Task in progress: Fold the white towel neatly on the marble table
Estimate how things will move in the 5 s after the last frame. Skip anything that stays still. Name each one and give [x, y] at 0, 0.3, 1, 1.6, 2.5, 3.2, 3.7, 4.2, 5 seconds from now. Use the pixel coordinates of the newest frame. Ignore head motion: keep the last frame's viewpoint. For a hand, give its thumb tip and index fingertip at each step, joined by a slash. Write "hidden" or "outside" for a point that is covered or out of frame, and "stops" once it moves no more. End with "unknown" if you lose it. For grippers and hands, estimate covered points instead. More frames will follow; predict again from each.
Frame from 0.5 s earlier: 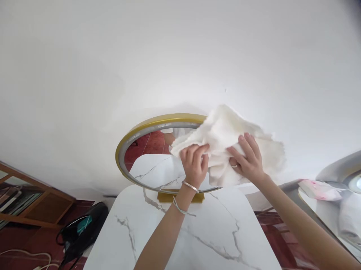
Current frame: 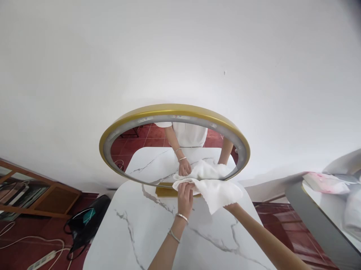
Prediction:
white towel: [212, 191] [198, 196] [201, 201] [202, 205] [196, 209] [217, 232] [237, 245] outside [228, 241]
left hand: [190, 188]/[194, 186] [180, 196]/[176, 187] [195, 205]/[192, 192] [209, 206]/[209, 208] [211, 220]/[214, 219] [177, 215]/[175, 216] [181, 219]/[177, 218] [204, 253]/[195, 252] [210, 213]/[206, 199]

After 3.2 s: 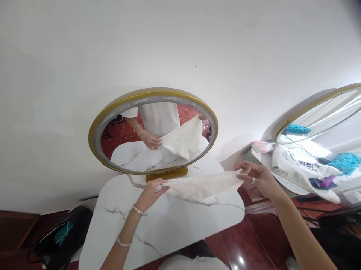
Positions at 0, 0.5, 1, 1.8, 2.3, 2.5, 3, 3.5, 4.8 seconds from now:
white towel: [203, 186] [216, 184] [237, 193] [211, 201] [210, 191] [209, 187] [206, 184] [205, 184] [215, 194]
left hand: [171, 187]/[169, 190] [177, 180]/[174, 183] [197, 192]/[191, 195] [195, 185]/[191, 176] [192, 177]/[188, 168] [192, 171]/[185, 166] [194, 168]/[190, 163] [192, 170]/[187, 164] [212, 201]/[208, 189]
right hand: [237, 175]/[244, 178] [255, 175]/[259, 175] unknown

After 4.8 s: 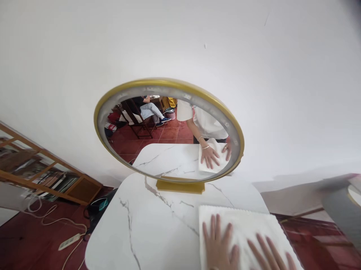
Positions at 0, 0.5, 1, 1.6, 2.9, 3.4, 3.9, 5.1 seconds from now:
white towel: [243, 241] [241, 227] [240, 257] [181, 248] [145, 205] [119, 244] [144, 232] [181, 251]
left hand: [236, 250]/[232, 227] [224, 193]/[223, 183] [227, 245]/[224, 222] [169, 245]/[168, 226] [144, 183]/[143, 176] [111, 237]/[106, 224] [143, 220]/[143, 205] [171, 213]/[168, 202]

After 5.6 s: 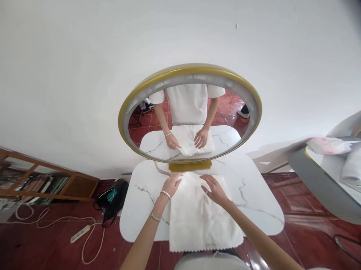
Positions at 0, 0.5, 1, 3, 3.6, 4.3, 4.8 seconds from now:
white towel: [201, 212] [204, 218] [195, 208] [170, 162] [174, 91] [182, 169] [157, 137]
left hand: [180, 180]/[183, 177] [180, 187]/[180, 189] [166, 183]/[168, 185] [146, 162]/[148, 158] [139, 84]/[150, 84] [161, 164]/[167, 165] [130, 125]/[121, 114]
right hand: [202, 186]/[199, 178] [190, 191]/[190, 190] [228, 192]/[234, 190] [166, 167]/[166, 168] [167, 113]/[164, 86] [181, 164]/[178, 169] [174, 146]/[164, 144]

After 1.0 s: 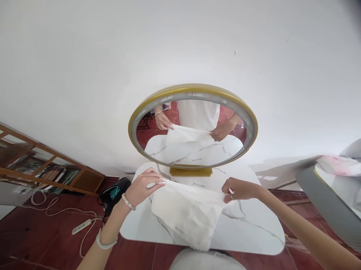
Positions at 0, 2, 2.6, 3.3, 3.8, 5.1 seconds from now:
white towel: [189, 211] [171, 165] [177, 104] [182, 173] [161, 141] [187, 173]
left hand: [164, 183]/[166, 186] [149, 163]/[151, 160] [149, 97]/[159, 96] [163, 167]/[168, 168] [139, 129]/[132, 119] [171, 169]/[171, 170]
right hand: [224, 201]/[230, 199] [167, 170]/[167, 171] [170, 122]/[170, 99] [182, 168]/[179, 173] [176, 151]/[167, 148] unknown

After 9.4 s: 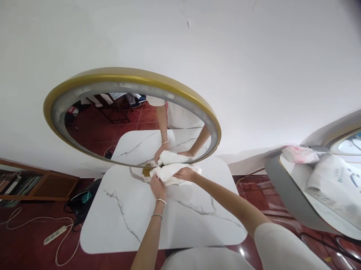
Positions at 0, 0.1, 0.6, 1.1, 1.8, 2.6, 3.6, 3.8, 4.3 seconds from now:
white towel: [174, 173] [174, 174] [193, 208] [198, 215] [197, 219] [217, 219] [233, 234] [231, 253] [202, 201]
left hand: [159, 179]/[159, 174] [159, 180]/[159, 175] [168, 201]/[173, 192] [174, 208]/[182, 205] [165, 214]/[165, 208] [170, 205]/[169, 208] [161, 252]/[158, 254] [165, 232]/[162, 235] [187, 186]/[188, 176]
right hand: [176, 172]/[176, 176] [175, 174]/[174, 177] [195, 206]/[190, 197] [191, 203]/[186, 198] [219, 195]/[220, 194] [243, 192]/[242, 193] [358, 256]/[337, 245] [338, 249]/[319, 231] [209, 189]/[208, 177]

